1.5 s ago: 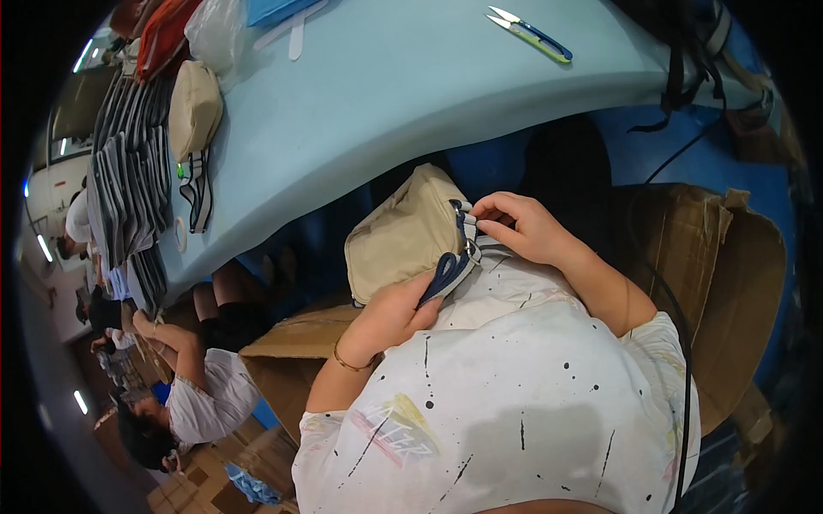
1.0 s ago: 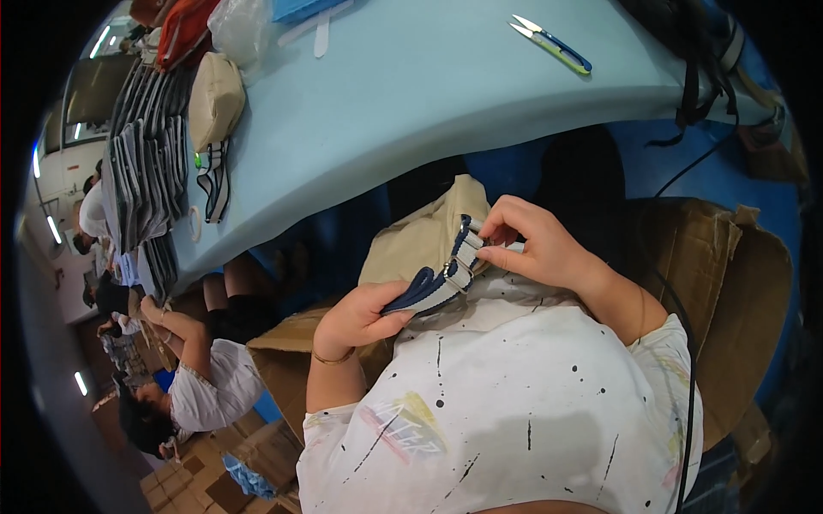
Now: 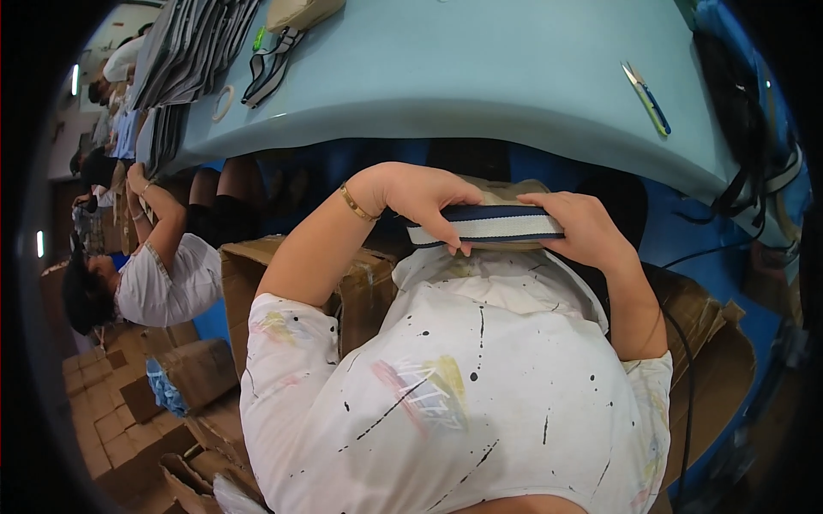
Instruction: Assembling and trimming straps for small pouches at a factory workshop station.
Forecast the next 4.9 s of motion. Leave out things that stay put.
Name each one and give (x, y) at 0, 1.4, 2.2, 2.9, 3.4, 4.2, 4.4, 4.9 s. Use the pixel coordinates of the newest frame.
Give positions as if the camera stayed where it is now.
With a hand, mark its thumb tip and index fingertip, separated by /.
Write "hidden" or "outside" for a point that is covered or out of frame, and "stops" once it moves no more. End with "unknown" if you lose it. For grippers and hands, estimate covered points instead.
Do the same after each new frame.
beige pouch with navy and white strap: (495, 213) (502, 214) (489, 193) (484, 209) (455, 222) (473, 217) (479, 220) (469, 232)
left hand: (464, 245)/(476, 232) (496, 183)/(504, 192) (453, 120)/(472, 127) (464, 128)/(479, 132) (487, 161)/(492, 154) (460, 217)/(463, 180) (456, 220)/(469, 185) (451, 215)/(465, 219)
right hand: (540, 234)/(524, 192) (557, 195)/(537, 165) (482, 248)/(480, 239) (540, 171)/(539, 127) (512, 162)/(471, 112) (488, 206)/(468, 168) (494, 213)/(473, 168) (489, 219)/(453, 185)

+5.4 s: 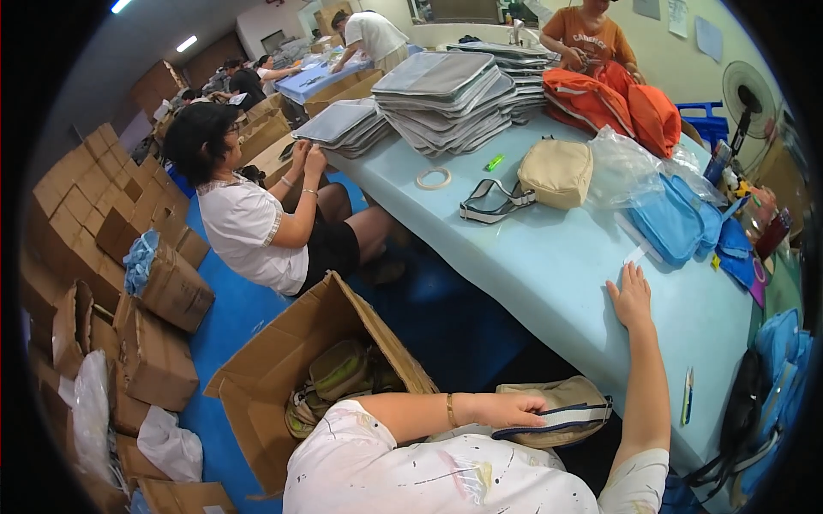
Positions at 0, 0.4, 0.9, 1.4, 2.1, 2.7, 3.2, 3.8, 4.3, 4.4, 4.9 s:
white serrated plastic tie: (633, 258) (628, 288) (618, 328) (578, 430) (559, 400) (570, 405) (567, 402) (564, 407) (565, 408) (564, 409) (556, 408)
left hand: (545, 423)/(544, 424) (546, 425)/(545, 425) (550, 395)/(553, 396) (553, 367)/(555, 375) (555, 405)/(560, 403) (554, 408)/(557, 360) (555, 424)/(566, 406) (556, 428)/(565, 414) (554, 428)/(557, 419) (555, 430)/(557, 420) (546, 407)/(551, 406)
right hand: (611, 285)/(629, 264) (602, 335)/(618, 310) (612, 374)/(617, 367) (578, 471)/(585, 472) (559, 447)/(563, 448) (567, 440)/(573, 439) (563, 411)/(578, 399) (565, 418)/(572, 410) (562, 419)/(569, 412) (562, 420)/(568, 413) (558, 418)/(560, 414)

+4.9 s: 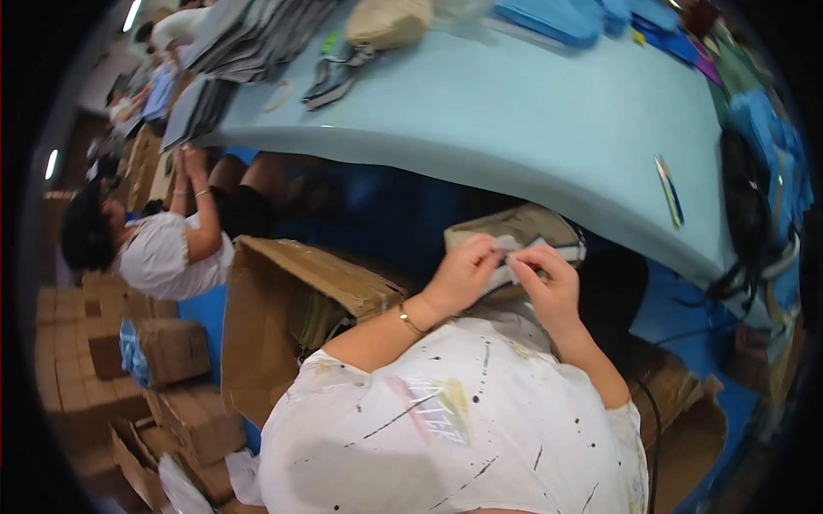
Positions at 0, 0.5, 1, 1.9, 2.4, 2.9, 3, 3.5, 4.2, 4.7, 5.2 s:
white serrated plastic tie: (505, 254) (507, 258) (520, 269) (528, 270) (521, 278) (519, 283) (518, 284) (527, 282) stops
left hand: (499, 257)/(506, 252) (499, 260)/(509, 246) (508, 268)/(520, 255) (510, 273)/(521, 263) (509, 276)/(521, 264) (512, 274)/(517, 265) (512, 274)/(516, 265) (518, 281)/(527, 269) (522, 280)/(532, 271) (515, 282)/(519, 275) (517, 285)/(520, 274)
right hand: (516, 265)/(516, 259) (511, 257)/(513, 256) (522, 264)/(525, 263) (529, 267)/(537, 263) (525, 273)/(537, 269) (525, 274)/(530, 270) (525, 276)/(529, 269) (532, 272)/(538, 264) (540, 273)/(542, 264) (533, 280)/(535, 274) (537, 267)/(540, 263)

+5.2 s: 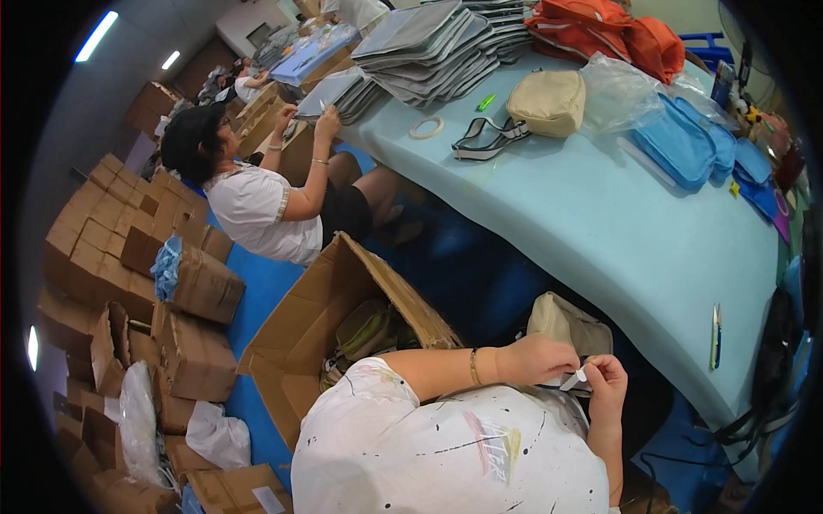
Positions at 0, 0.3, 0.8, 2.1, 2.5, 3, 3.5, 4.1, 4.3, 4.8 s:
beige pouch with navy and white strap: (570, 330) (571, 336) (572, 335) (576, 336) (575, 344) (569, 328) (583, 350) (581, 348) (582, 346) (589, 348)
white serrated plastic tie: (575, 378) (562, 384) (570, 378) (560, 373) (554, 391) (570, 361) (543, 396) (559, 374) stops
left hand: (567, 376)/(574, 367) (553, 393)/(567, 380) (554, 378)/(566, 372) (542, 381)/(555, 371) (543, 397)/(549, 395) (548, 362)/(562, 357) (532, 399)/(544, 394) (540, 377)/(551, 372) (531, 377)/(545, 367) (539, 390)/(556, 371)
right hand: (588, 366)/(591, 364) (573, 378)/(574, 377) (582, 368)/(586, 365) (568, 358)/(568, 361) (559, 376)/(564, 376) (581, 340)/(580, 343) (542, 374)/(546, 375) (570, 350)/(569, 353) (573, 350)/(571, 353) (565, 360)/(567, 360)

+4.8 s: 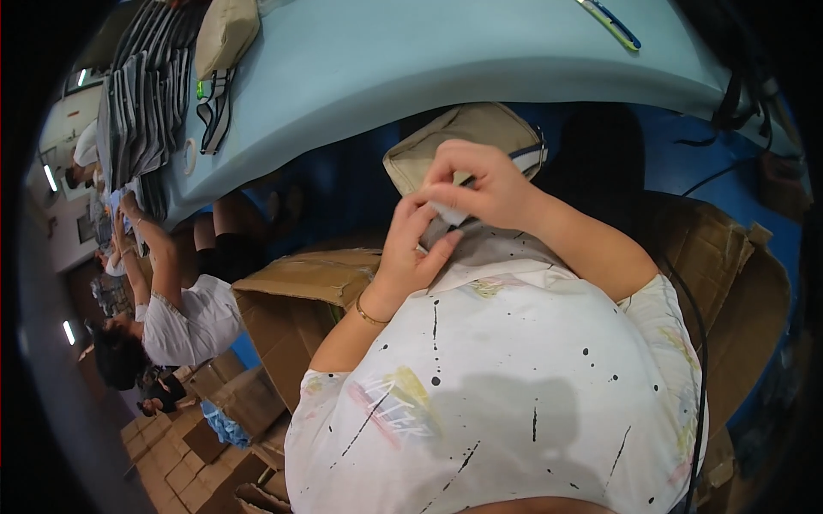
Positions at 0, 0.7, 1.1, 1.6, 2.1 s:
beige pouch with navy and white strap: (463, 154) (454, 159) (450, 159) (434, 178) (399, 196)
white serrated plastic tie: (449, 211) (441, 216) (439, 216) (376, 184) (310, 183)
left hand: (458, 242)/(452, 210) (439, 239)/(438, 215) (452, 250)/(446, 216) (386, 214)/(383, 173) (291, 194)/(319, 160)
right hand: (430, 204)/(436, 200) (424, 200)/(427, 196) (428, 203)/(430, 195) (438, 173)/(431, 143) (469, 185)/(444, 99)

